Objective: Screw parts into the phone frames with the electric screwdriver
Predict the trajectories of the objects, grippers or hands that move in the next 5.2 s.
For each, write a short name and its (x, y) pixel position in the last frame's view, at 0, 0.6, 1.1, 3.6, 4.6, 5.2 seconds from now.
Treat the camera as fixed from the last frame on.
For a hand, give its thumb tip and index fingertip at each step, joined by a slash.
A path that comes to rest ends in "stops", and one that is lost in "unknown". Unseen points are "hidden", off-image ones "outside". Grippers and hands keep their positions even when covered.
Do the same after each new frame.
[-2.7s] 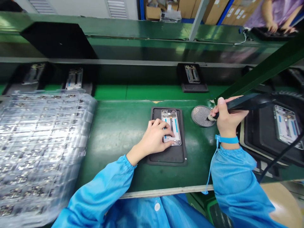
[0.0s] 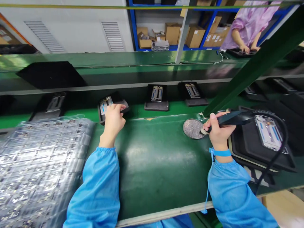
electric screwdriver: (230, 119) (230, 118) (232, 125) hidden (209, 128) (230, 121)
black tray with phone frame: (112, 108) (159, 162) (169, 171) (173, 148) stops
small dark phone component: hidden hidden hidden (61, 176) (167, 181) hidden
left hand: (121, 116)/(126, 110) (165, 205)/(180, 193) (156, 144)/(159, 134) (61, 178)/(61, 178) (163, 180)/(166, 168) (169, 154)/(170, 144)

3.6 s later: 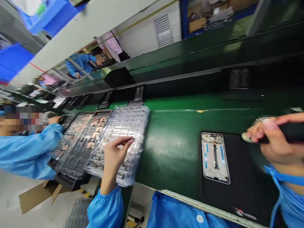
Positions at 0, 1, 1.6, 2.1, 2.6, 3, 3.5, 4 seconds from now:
electric screwdriver: hidden outside outside outside outside outside (286, 135) (294, 150)
black tray with phone frame: (230, 174) (230, 174) (230, 174) (230, 174) (230, 174) (230, 174) (230, 174) (228, 142)
small dark phone component: (133, 139) (215, 174) hidden hidden hidden hidden hidden hidden
left hand: (134, 140)/(133, 140) (211, 172)/(215, 162) (221, 149)/(223, 138) (222, 150)/(224, 138) (220, 148)/(225, 139) (221, 148)/(228, 142) (222, 148)/(231, 143) (223, 179)/(218, 139)

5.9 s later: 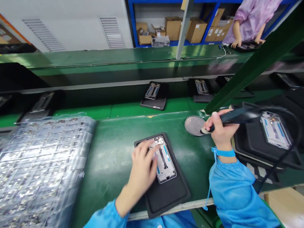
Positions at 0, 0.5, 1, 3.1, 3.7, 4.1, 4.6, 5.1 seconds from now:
electric screwdriver: (230, 118) (190, 120) (185, 120) (203, 125) (227, 119) (229, 115) stops
black tray with phone frame: (162, 174) (165, 151) stops
left hand: (156, 159)/(164, 153) (161, 143)/(162, 135) (163, 143)/(164, 135) (171, 172)/(171, 173) (169, 166)/(169, 160) (169, 154)/(166, 142) (168, 153)/(164, 139) (168, 154)/(164, 139)
right hand: (214, 113)/(220, 116) (169, 121)/(177, 121) (165, 120)/(173, 121) (180, 113)/(179, 109) (203, 111)/(206, 116) (208, 110)/(214, 115) (205, 111)/(213, 116) (206, 112)/(213, 116)

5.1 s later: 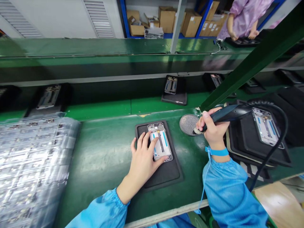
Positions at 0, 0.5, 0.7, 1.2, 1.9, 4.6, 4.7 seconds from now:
electric screwdriver: (224, 115) (224, 115) (221, 116) (217, 139) (202, 150) hidden (226, 127)
left hand: (163, 155)/(158, 139) (163, 154)/(158, 139) (162, 154)/(158, 138) (163, 157)/(162, 135) (164, 159)/(166, 144) (125, 115)/(118, 101) (110, 117)/(98, 105)
right hand: (202, 112)/(209, 115) (201, 113)/(209, 116) (199, 113)/(207, 117) (189, 142)/(193, 141) (176, 153)/(181, 151) unknown

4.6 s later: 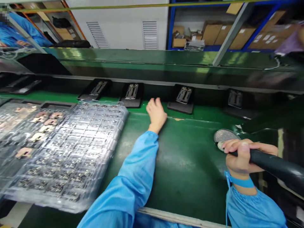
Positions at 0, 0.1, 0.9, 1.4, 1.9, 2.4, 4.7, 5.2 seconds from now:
electric screwdriver: hidden (287, 150) (284, 134) (282, 134) (270, 134) (215, 123) hidden (266, 149)
black tray with phone frame: (132, 94) (132, 94) (152, 109) (181, 170) (187, 172) stops
small dark phone component: hidden hidden hidden hidden hidden hidden (112, 107) (135, 131)
left hand: (160, 113)/(157, 100) (147, 112)/(141, 100) (152, 122)/(160, 112) (196, 211)/(209, 210) (179, 143)/(184, 134) (181, 145)/(184, 136) (119, 106)/(109, 110) (135, 129)/(131, 131)

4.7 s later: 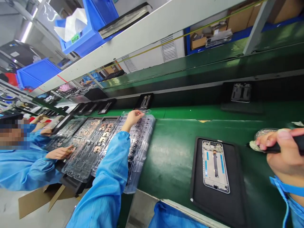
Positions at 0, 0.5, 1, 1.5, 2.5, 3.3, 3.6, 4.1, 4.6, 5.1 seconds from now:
electric screwdriver: hidden outside outside outside outside outside outside outside outside (299, 156)
small dark phone component: (143, 114) (161, 132) (221, 184) (219, 184) hidden hidden hidden hidden hidden hidden
left hand: (148, 112)/(142, 117) (161, 130)/(159, 132) (217, 182)/(221, 184) (215, 182)/(215, 182) (224, 164)/(226, 157) (228, 164)/(227, 155) (234, 167)/(236, 158) (233, 167)/(235, 170) stops

